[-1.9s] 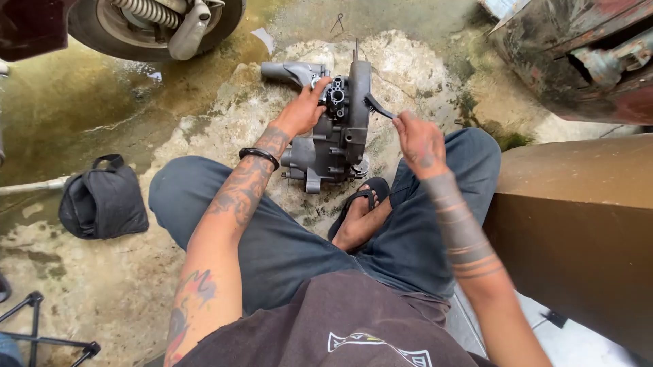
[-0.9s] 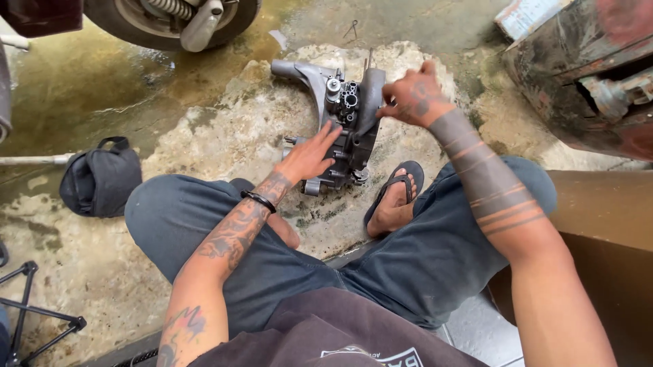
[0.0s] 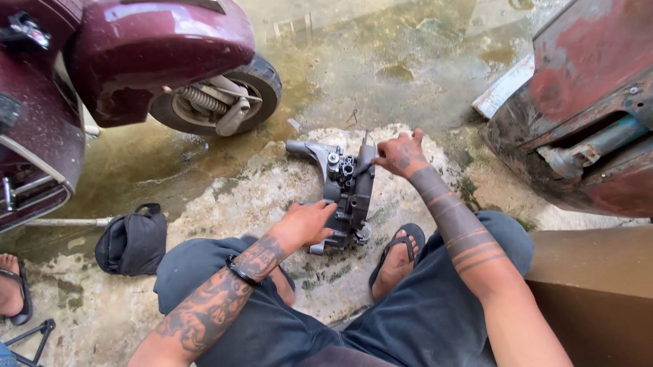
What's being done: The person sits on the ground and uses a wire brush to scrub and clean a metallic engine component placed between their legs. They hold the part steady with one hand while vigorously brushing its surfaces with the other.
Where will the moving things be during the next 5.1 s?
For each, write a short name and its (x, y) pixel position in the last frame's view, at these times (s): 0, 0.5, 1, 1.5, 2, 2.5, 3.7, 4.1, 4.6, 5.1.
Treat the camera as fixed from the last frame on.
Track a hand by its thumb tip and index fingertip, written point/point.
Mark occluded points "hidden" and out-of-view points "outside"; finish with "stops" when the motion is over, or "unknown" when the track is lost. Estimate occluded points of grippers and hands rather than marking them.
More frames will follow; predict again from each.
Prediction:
black-handled wire brush: (366, 167) (368, 171) (370, 160) (369, 169) (379, 156) (365, 168) (376, 159) (371, 163) (369, 162) (378, 156)
left hand: (331, 231)/(337, 204) (350, 226)/(342, 215) (317, 162)/(321, 143) (338, 169)/(340, 155) stops
right hand: (371, 162)/(385, 159) (375, 165)/(387, 162) (379, 155)/(392, 152) (376, 164)/(388, 163) (384, 152)/(401, 153) (368, 162)/(384, 164) (381, 155)/(397, 157) (374, 161)/(392, 161) (373, 157)/(391, 159) (382, 153)/(400, 155)

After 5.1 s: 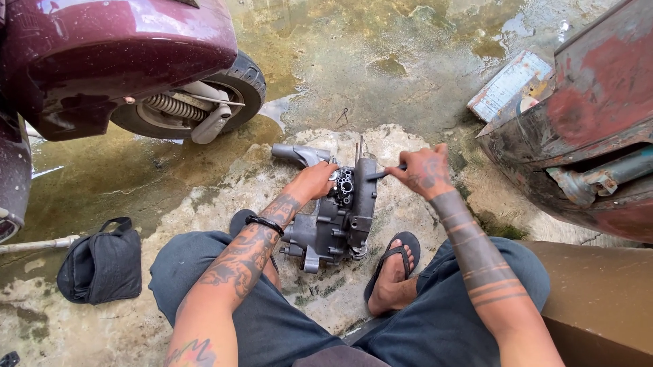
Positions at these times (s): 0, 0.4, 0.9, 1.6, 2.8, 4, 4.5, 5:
black-handled wire brush: (380, 175) (370, 184) (370, 182) (366, 184) (375, 180) (367, 187) (380, 178) (369, 187)
right hand: (384, 173)/(403, 174) (376, 180)/(393, 181) (373, 180)/(391, 180) (369, 181)/(389, 181) (379, 177)/(399, 178) (368, 183)/(390, 182) (383, 174)/(406, 173) (375, 187)/(394, 183)

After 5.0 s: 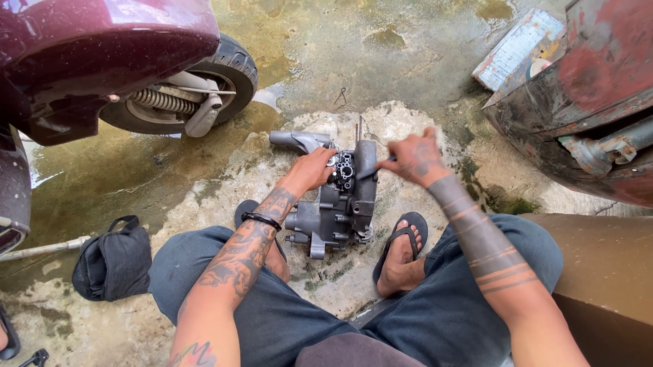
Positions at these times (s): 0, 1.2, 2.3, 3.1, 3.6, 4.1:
black-handled wire brush: (369, 171) (359, 180) (363, 172) (378, 157) (365, 174) (370, 167)
right hand: (375, 170)/(395, 165) (366, 174)/(384, 169) (365, 165)/(388, 165) (383, 154)/(405, 153) (366, 169)/(390, 169) (372, 163)/(395, 163)

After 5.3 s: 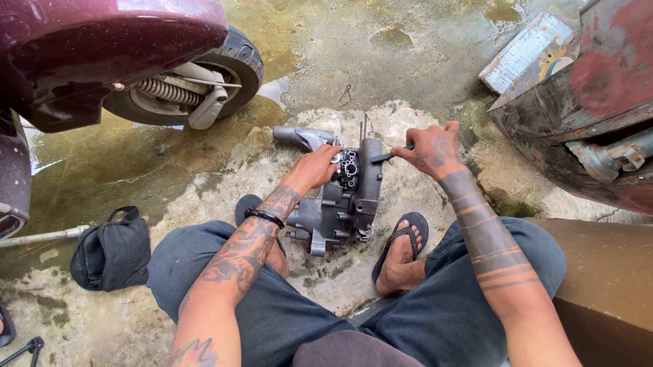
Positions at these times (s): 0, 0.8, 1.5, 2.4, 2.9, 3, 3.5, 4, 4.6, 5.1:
black-handled wire brush: (384, 157) (375, 165) (381, 162) (363, 184) (372, 169) (382, 161) (363, 181) (364, 179) (382, 161) (365, 178)
right hand: (390, 152)/(412, 150) (378, 163)/(400, 159) (385, 160)/(406, 157) (368, 177)/(385, 170) (376, 167)/(397, 160) (386, 157)/(409, 151) (365, 176)/(386, 173) (365, 175)/(387, 171) (385, 160)/(407, 155) (369, 174)/(389, 168)

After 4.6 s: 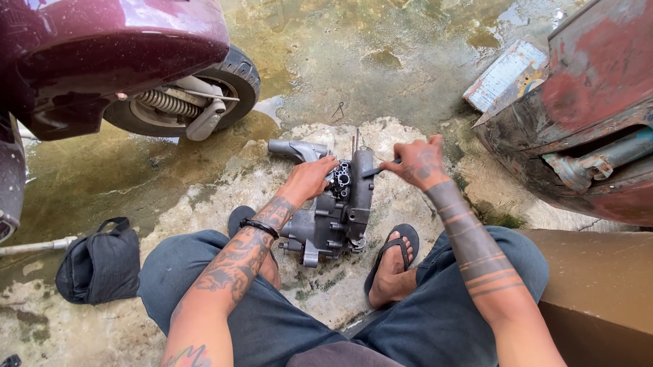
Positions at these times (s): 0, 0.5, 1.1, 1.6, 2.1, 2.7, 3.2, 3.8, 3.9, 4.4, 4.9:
black-handled wire brush: (374, 171) (358, 187) (375, 171) (360, 186) (361, 188) (368, 183) (360, 191) (368, 181) (358, 195) (371, 177) (372, 179)
right hand: (377, 170)/(398, 166) (362, 183)/(381, 178) (380, 166)/(401, 165) (361, 181)/(384, 179) (359, 182)/(382, 180) (367, 184)/(388, 177) (361, 185)/(381, 182) (368, 176)/(390, 176) (362, 189)/(378, 181) (371, 172)/(395, 169) (371, 174)/(394, 174)

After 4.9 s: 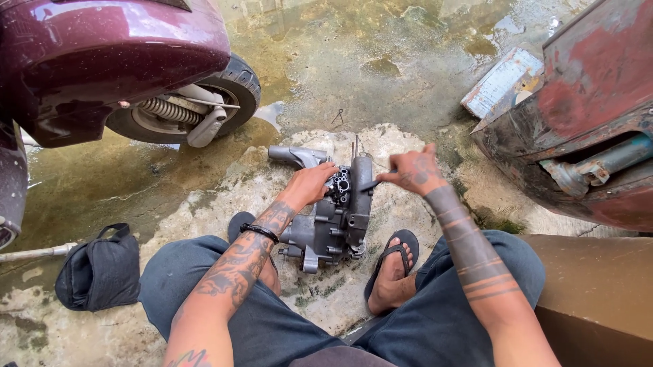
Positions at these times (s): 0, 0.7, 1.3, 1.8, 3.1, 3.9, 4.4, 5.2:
right hand: (370, 179)/(393, 180) (366, 183)/(388, 180) (378, 173)/(402, 174) (362, 183)/(384, 180) (370, 181)/(392, 178) (367, 181)/(390, 178) (383, 170)/(405, 169) (374, 182)/(397, 180)

